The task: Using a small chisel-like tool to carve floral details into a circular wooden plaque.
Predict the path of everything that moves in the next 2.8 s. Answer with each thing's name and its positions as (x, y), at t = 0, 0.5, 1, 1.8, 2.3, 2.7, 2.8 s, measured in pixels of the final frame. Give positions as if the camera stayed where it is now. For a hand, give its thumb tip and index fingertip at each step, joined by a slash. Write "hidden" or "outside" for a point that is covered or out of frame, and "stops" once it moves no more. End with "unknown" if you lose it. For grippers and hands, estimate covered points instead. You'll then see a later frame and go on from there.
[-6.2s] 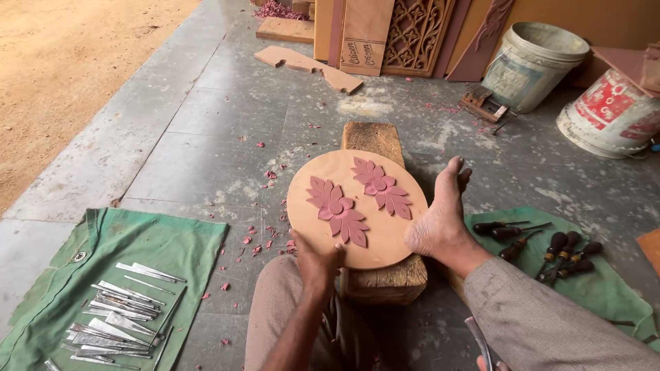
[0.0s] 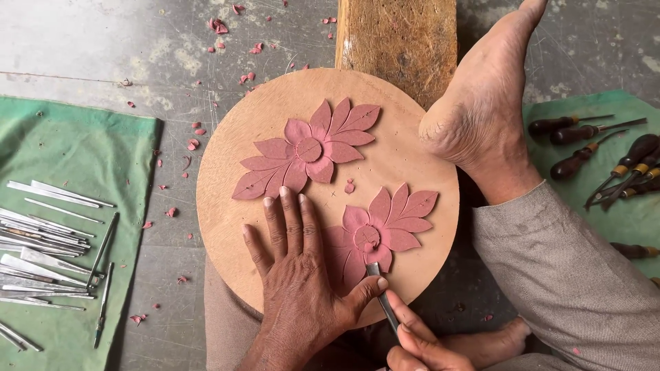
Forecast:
left hand: (386, 281)/(295, 201) (379, 266)/(291, 199) (383, 276)/(292, 201) (393, 292)/(296, 201) (384, 278)/(295, 202) stops

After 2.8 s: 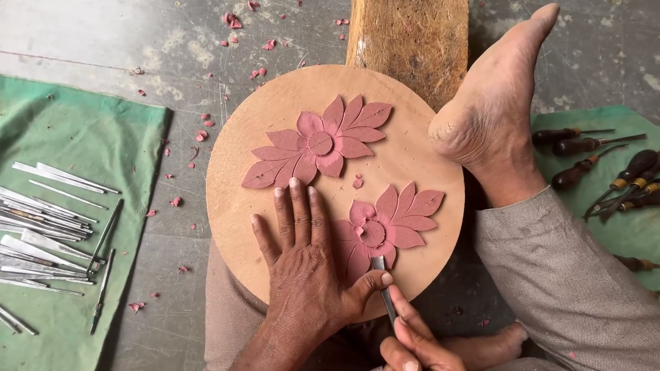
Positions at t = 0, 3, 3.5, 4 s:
round wooden plaque with pink carved flowers: (335, 193) (321, 168) stops
small steel carving chisel: hidden (356, 277) (364, 292) (361, 278)
left hand: (391, 276)/(303, 194) (354, 249)/(256, 179) (361, 264)/(256, 179) (356, 255)/(255, 183)

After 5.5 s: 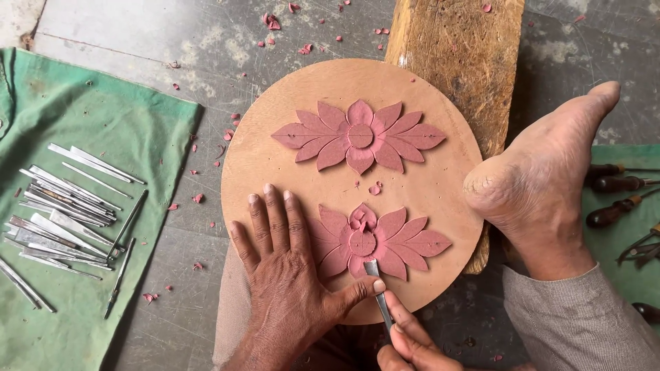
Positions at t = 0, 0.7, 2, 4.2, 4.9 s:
small steel carving chisel: (384, 306) (385, 302) (405, 284) (390, 319) (381, 315)
left hand: (381, 286)/(280, 199) (382, 287)/(278, 194) (345, 240)/(284, 190) (392, 310)/(286, 215) (385, 296)/(286, 213)
right hand: (400, 338)/(380, 304) (408, 331)/(383, 298) (439, 324)/(411, 273) (409, 357)/(388, 313) (396, 352)/(382, 306)

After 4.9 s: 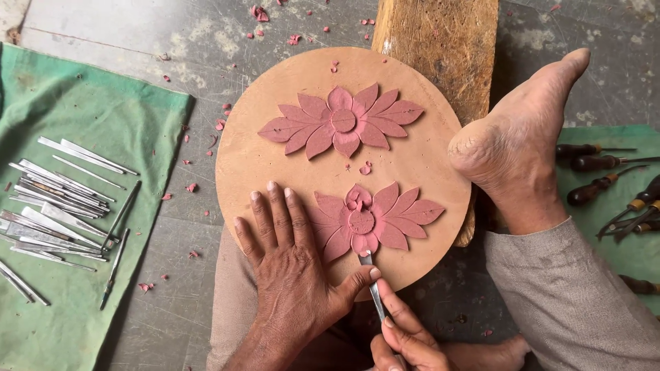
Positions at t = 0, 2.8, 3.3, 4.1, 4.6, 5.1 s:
small steel carving chisel: (376, 297) (381, 297) (378, 293) (407, 284) (382, 296) (376, 285)
left hand: (379, 272)/(282, 195) (372, 265)/(285, 196) (368, 257)/(285, 196) (346, 242)/(285, 194) (379, 279)/(282, 196) (370, 255)/(282, 193)
right hand: (391, 332)/(377, 289) (397, 331)/(379, 294) (394, 328)/(379, 288) (418, 324)/(402, 280) (398, 330)/(380, 295) (387, 313)/(377, 271)

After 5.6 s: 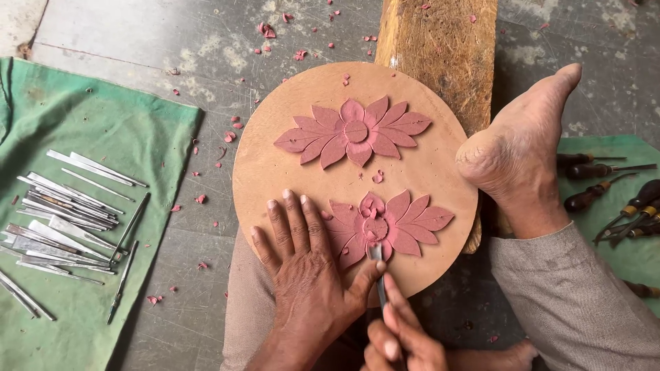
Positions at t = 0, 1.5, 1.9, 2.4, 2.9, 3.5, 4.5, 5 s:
small steel carving chisel: (383, 291) (393, 286) (404, 311) (392, 316) (388, 315) (388, 298) (385, 306) hidden
left hand: (382, 263)/(299, 203) (367, 254)/(299, 208) (370, 264)/(302, 208) (411, 303)/(323, 188) (410, 296)/(325, 188) (405, 281)/(323, 191) (407, 283)/(323, 188) (409, 288)/(321, 188)
right hand: (389, 319)/(376, 283) (406, 317)/(386, 274) (420, 346)/(412, 301) (400, 355)/(393, 310) (399, 351)/(388, 311) (402, 331)/(388, 292) (394, 338)/(381, 300) unknown

